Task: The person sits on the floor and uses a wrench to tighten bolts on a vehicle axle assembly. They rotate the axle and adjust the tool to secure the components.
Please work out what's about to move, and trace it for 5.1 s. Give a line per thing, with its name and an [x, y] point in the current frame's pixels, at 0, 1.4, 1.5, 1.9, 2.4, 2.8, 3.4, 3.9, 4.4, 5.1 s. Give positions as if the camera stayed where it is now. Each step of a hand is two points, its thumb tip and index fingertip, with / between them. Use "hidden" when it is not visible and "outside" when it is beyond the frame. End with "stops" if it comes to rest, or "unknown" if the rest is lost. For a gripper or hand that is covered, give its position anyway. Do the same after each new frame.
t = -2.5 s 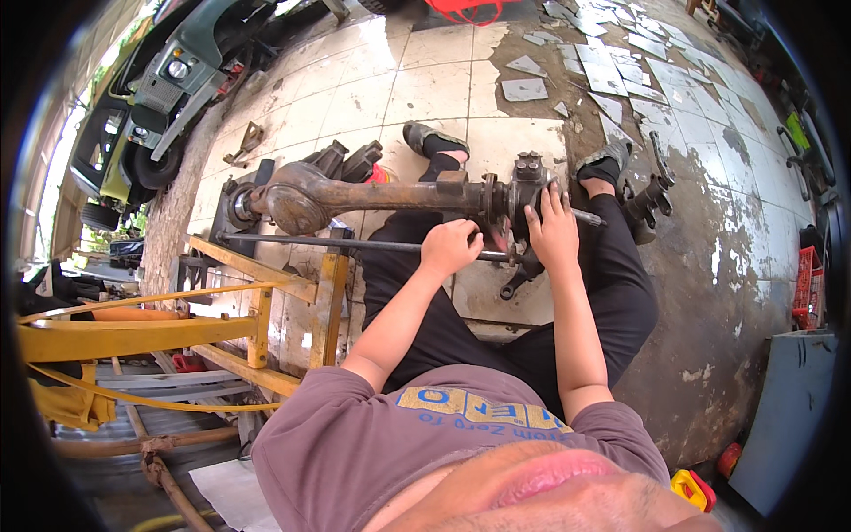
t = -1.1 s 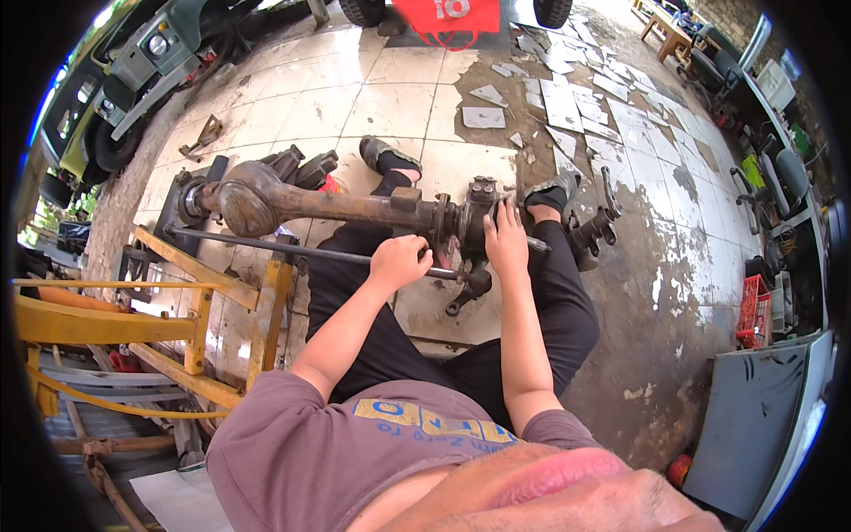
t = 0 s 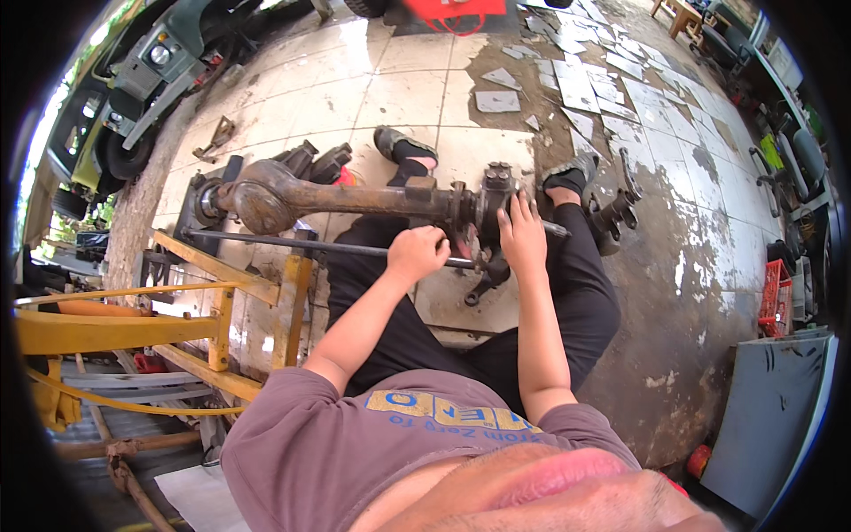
right hand: [501, 212]/[516, 195] [501, 203]/[516, 188] [506, 200]/[518, 187] [504, 204]/[513, 195] [508, 200]/[520, 186] [501, 205]/[510, 198] [501, 209]/[512, 200] [513, 199]/[521, 188] [511, 199]/[521, 186] [506, 208]/[517, 193]

